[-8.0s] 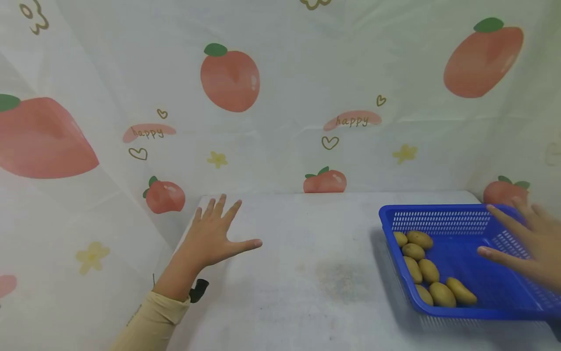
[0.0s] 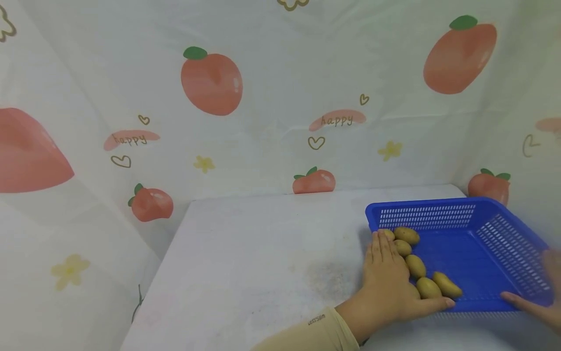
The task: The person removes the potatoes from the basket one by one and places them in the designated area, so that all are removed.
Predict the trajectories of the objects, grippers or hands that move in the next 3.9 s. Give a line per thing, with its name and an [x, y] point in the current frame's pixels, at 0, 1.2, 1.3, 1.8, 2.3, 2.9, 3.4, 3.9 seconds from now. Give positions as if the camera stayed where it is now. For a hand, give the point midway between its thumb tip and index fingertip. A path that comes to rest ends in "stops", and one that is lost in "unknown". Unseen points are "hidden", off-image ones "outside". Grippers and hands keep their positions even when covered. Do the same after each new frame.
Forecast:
blue plastic basket: [458, 255] [423, 259] [420, 259] [412, 261] stops
left hand: [420, 265] [386, 273] [384, 273] [374, 276] [374, 277] [372, 274] [378, 273] [389, 255]

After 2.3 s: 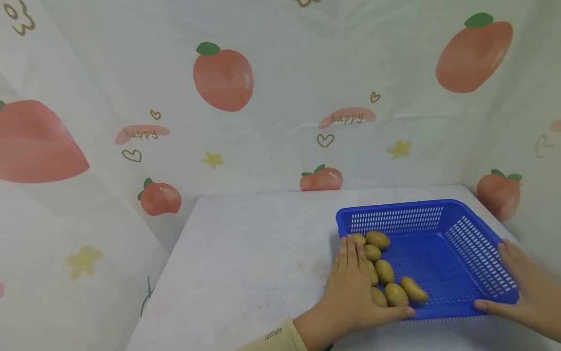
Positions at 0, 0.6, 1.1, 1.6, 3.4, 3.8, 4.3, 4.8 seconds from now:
left hand: [384, 274] [381, 272] [388, 271] [399, 253] [373, 249] [374, 250] [375, 246] [383, 247]

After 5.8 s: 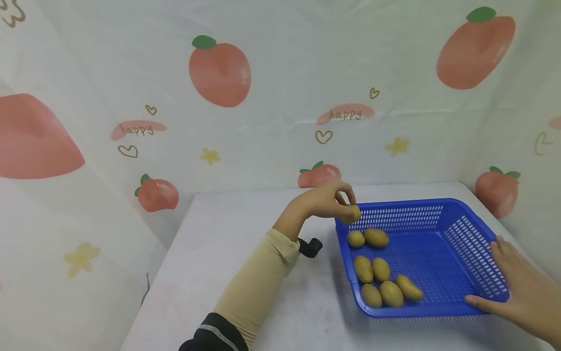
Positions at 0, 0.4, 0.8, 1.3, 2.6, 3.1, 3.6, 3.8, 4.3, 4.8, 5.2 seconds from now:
small round potato: [351, 214] [324, 207] [313, 217] [309, 231] [306, 243] [303, 243] [304, 245] [304, 245] [306, 247] [306, 248] [299, 255]
left hand: [353, 213] [325, 207] [312, 216] [308, 231] [303, 243] [301, 243] stops

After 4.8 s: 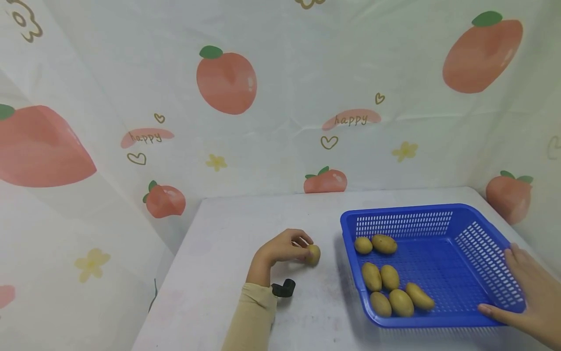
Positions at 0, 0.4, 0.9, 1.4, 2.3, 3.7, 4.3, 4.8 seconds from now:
small round potato: [312, 254] [306, 261] [304, 257] [300, 257] stops
left hand: [310, 253] [308, 253] [306, 250] [306, 248] [312, 241] [409, 221] [424, 225] [415, 235]

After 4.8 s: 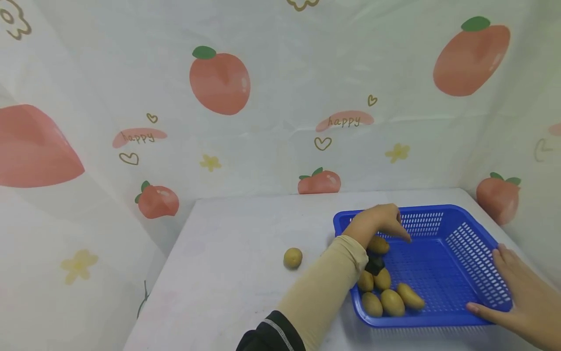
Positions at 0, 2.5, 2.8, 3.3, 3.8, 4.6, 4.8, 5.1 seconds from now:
oval potato: [379, 245] [381, 257] [381, 251] [382, 244] [383, 239] [355, 230] [342, 228] [324, 227]
left hand: [406, 236] [391, 254] [391, 250] [392, 242] [388, 239] [361, 231] [348, 229] [329, 226]

